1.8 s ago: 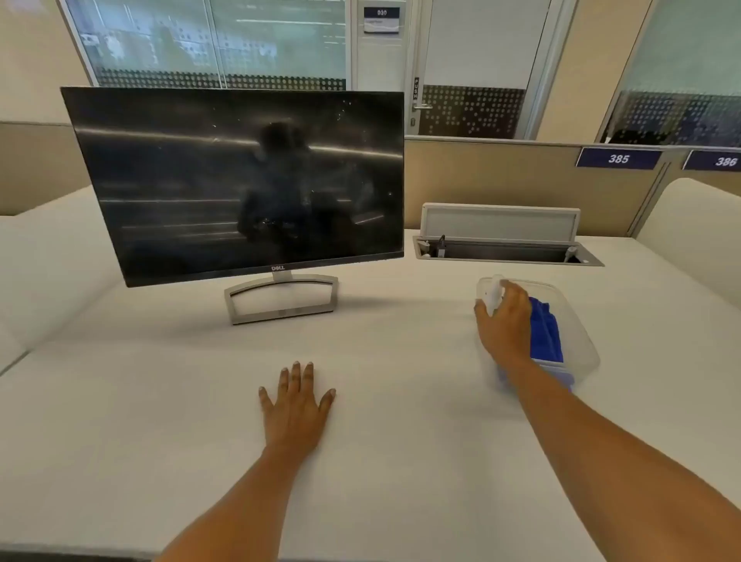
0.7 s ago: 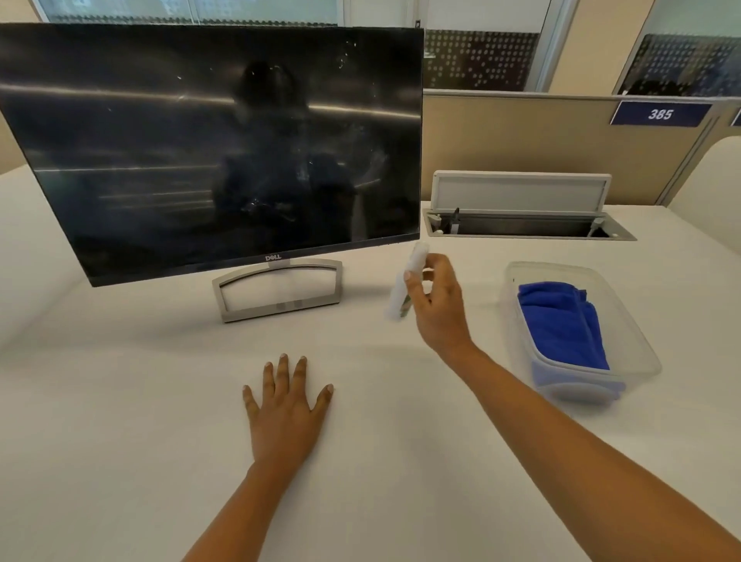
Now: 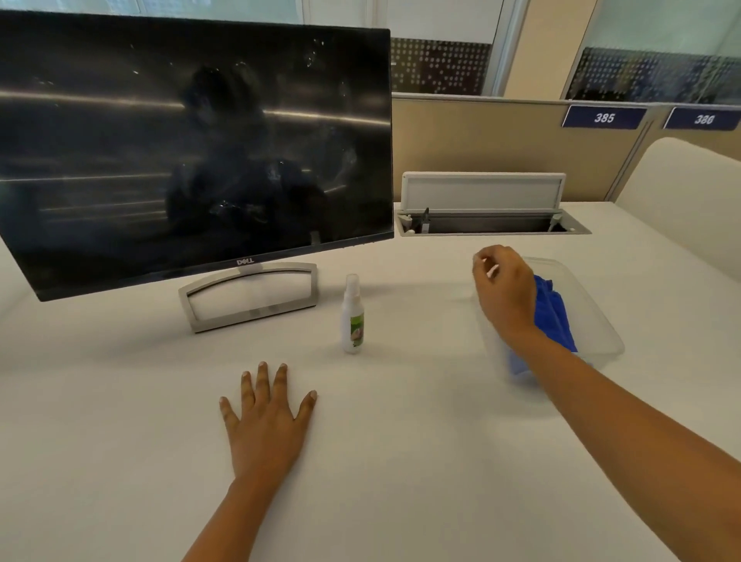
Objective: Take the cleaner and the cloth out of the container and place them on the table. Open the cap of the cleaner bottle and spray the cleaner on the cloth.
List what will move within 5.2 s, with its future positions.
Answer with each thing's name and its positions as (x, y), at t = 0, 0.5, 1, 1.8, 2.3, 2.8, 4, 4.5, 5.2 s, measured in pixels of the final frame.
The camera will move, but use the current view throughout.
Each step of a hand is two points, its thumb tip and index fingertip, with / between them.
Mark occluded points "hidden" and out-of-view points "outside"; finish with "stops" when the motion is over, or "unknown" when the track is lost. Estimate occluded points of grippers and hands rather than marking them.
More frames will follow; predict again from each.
small white spray bottle with green label: (353, 321) (353, 321) (353, 321) (353, 321) (345, 318) (271, 320) (299, 335) (328, 336) (333, 337)
blue microfiber cloth: (549, 319) (531, 311) (526, 272) (401, 359) (385, 356) (304, 385) stops
small clear bottle cap: (352, 283) (352, 283) (352, 283) (352, 283) (348, 286) (277, 277) (266, 316) (208, 346) (199, 368)
left hand: (308, 389)/(278, 358) (309, 391)/(278, 359) (310, 389)/(280, 358) (358, 345)/(327, 315) (358, 329)/(342, 311) (284, 330)/(262, 312) (258, 304)/(269, 301) (221, 338)/(216, 339) (217, 355)/(203, 343)
right hand: (479, 256)/(480, 255) (511, 329)/(515, 309) (537, 241)/(539, 246) (388, 341)/(393, 327) (367, 356)/(377, 325) (303, 339)/(299, 324) (293, 344)/(294, 309) (309, 331)/(311, 312) (308, 330)/(313, 292)

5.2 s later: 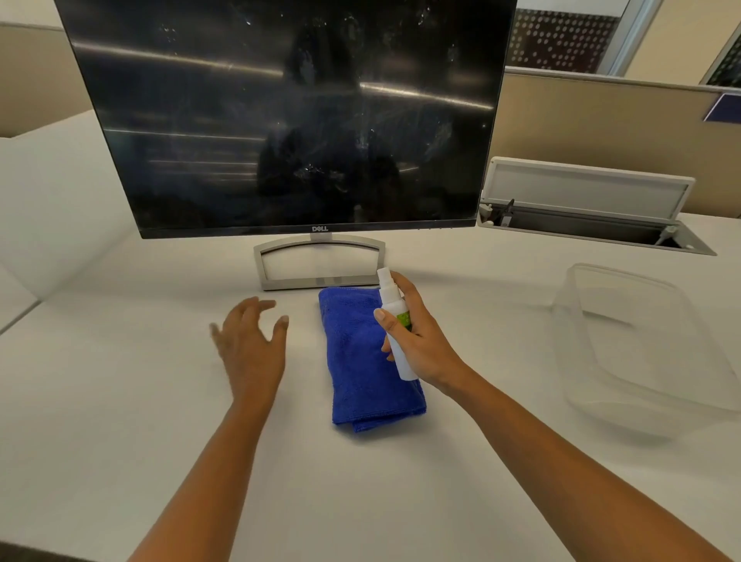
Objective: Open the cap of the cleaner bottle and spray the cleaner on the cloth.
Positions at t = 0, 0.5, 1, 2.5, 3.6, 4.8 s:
small white spray bottle with green label: (397, 320) (384, 329) (387, 340) (407, 330) (406, 342) (413, 320)
small clear bottle cap: (265, 325) (258, 339) stops
left hand: (282, 316)/(271, 302) (367, 283)/(366, 280) (360, 296)/(354, 295) (311, 337)/(313, 331) stops
right hand: (374, 309)/(384, 271) (357, 327)/(365, 280) (359, 337)/(356, 286) (391, 335)/(375, 291) (385, 339)/(385, 301) (408, 317)/(393, 288)

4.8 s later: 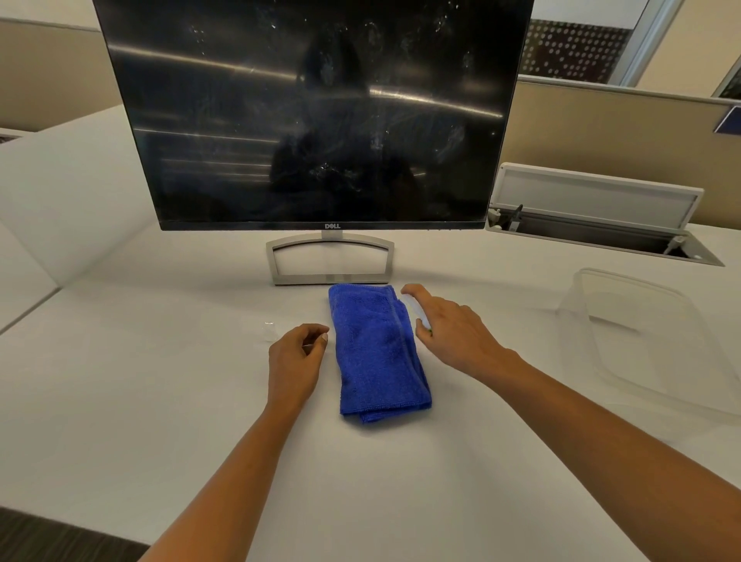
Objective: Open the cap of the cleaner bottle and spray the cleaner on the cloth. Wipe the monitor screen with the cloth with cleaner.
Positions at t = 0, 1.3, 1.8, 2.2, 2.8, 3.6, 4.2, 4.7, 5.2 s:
small white spray bottle with green label: (421, 316) (450, 325) (444, 283) (445, 304) (462, 342) (490, 307) stops
blue microfiber cloth: (377, 351) (377, 351) (377, 351) (377, 351) (377, 351) (377, 351) (379, 351) (373, 352) (381, 311)
left hand: (321, 332)/(324, 326) (313, 331)/(315, 324) (313, 331)/(315, 323) (312, 331)/(315, 323) (293, 328)/(296, 316) (287, 328)/(269, 308) (289, 330)/(268, 309) (285, 332)/(266, 311) (273, 310)/(252, 290)
right hand: (416, 314)/(403, 285) (443, 321)/(430, 301) (432, 284)/(429, 257) (435, 304)/(429, 282) (443, 337)/(442, 304) (461, 295)/(503, 258) (383, 320)/(410, 316) (374, 324)/(385, 323) (380, 273)/(390, 269)

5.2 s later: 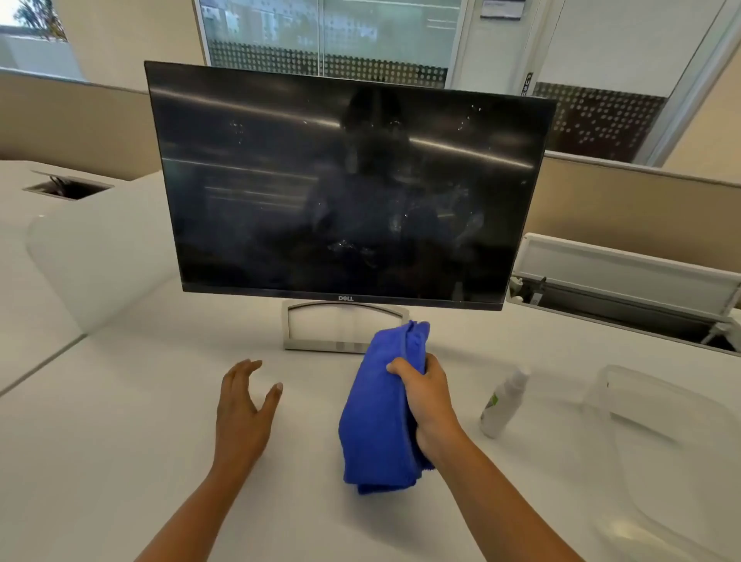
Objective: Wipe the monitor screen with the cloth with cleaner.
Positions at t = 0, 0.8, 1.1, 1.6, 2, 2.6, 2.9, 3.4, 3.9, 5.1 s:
blue microfiber cloth: (383, 408) (249, 133) (240, 139) (185, 145) (324, 171) (183, 140) (268, 143) (340, 165) (240, 165) (352, 154)
left hand: (277, 383)/(260, 358) (140, 77)/(150, 49) (125, 77)/(154, 52) (132, 77)/(163, 61) (111, 69)/(152, 54) (120, 73)/(152, 56) (111, 70)/(153, 53) (110, 66)/(153, 53) (115, 67)/(153, 54) (293, 98)/(296, 60)
right hand: (389, 356)/(399, 350) (242, 129)/(268, 90) (232, 121)/(270, 90) (166, 149)/(155, 101) (332, 161)/(341, 113) (147, 125)/(149, 84) (265, 131)/(259, 91) (351, 131)/(368, 98) (223, 183)/(203, 148) (322, 146)/(325, 112)

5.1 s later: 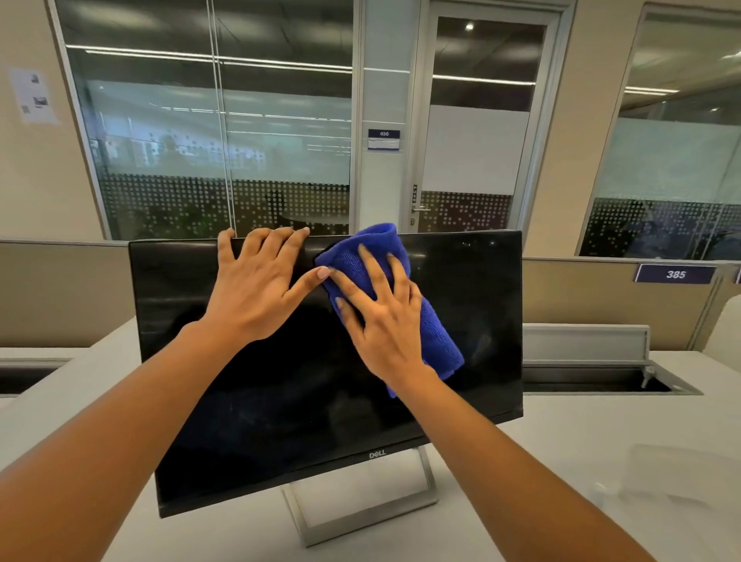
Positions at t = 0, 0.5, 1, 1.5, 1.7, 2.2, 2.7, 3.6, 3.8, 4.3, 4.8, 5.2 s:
blue microfiber cloth: (389, 308) (491, 301) (467, 356) (434, 333) (491, 337) (427, 332) (391, 334) (382, 369) (379, 379) (490, 347) (369, 335) (285, 372)
left hand: (322, 266)/(302, 223) (326, 269)/(305, 224) (327, 272)/(304, 225) (323, 272)/(303, 226) (324, 269)/(303, 225) (324, 271)/(304, 225) (322, 270)/(303, 224) (327, 293)/(298, 226) (326, 291)/(299, 227) (311, 293)/(286, 231) (193, 296)/(159, 241) (166, 293)/(136, 238)
right hand: (339, 299)/(337, 266) (479, 264)/(494, 239) (450, 317)/(473, 293) (411, 320)/(400, 289) (485, 303)/(498, 277) (402, 294)/(424, 264) (358, 334)/(346, 300) (342, 353)/(355, 314) (345, 389)/(330, 357) (481, 308)/(502, 283) (330, 303)/(340, 269) (241, 371)/(229, 333)

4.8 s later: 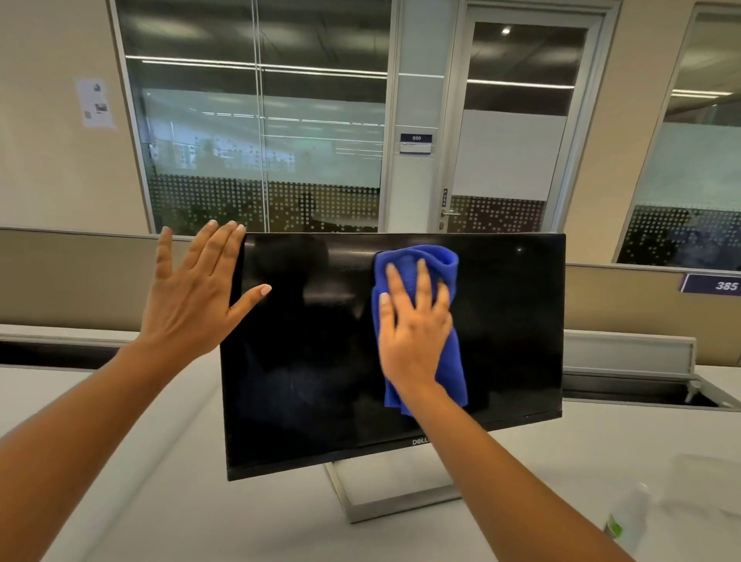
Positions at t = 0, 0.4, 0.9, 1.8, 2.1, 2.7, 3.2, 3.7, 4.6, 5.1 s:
blue microfiber cloth: (418, 327) (341, 357) (325, 338) (432, 385) (376, 383) (342, 425) (438, 399) (308, 419) (517, 403) (488, 310)
left hand: (267, 283)/(236, 234) (245, 279)/(217, 230) (244, 280)/(218, 228) (249, 286)/(219, 227) (253, 289)/(219, 227) (256, 290)/(219, 227) (266, 289)/(220, 228) (277, 276)/(223, 227) (399, 289)/(356, 226) (401, 291)/(358, 226)
right hand: (383, 296)/(393, 264) (301, 354)/(292, 318) (277, 313)/(285, 273) (402, 358)/(413, 321) (338, 354)/(352, 318) (312, 433)/(275, 407) (402, 365)/(412, 334) (270, 436)/(237, 400) (507, 365)/(524, 341) (450, 284)/(450, 253)

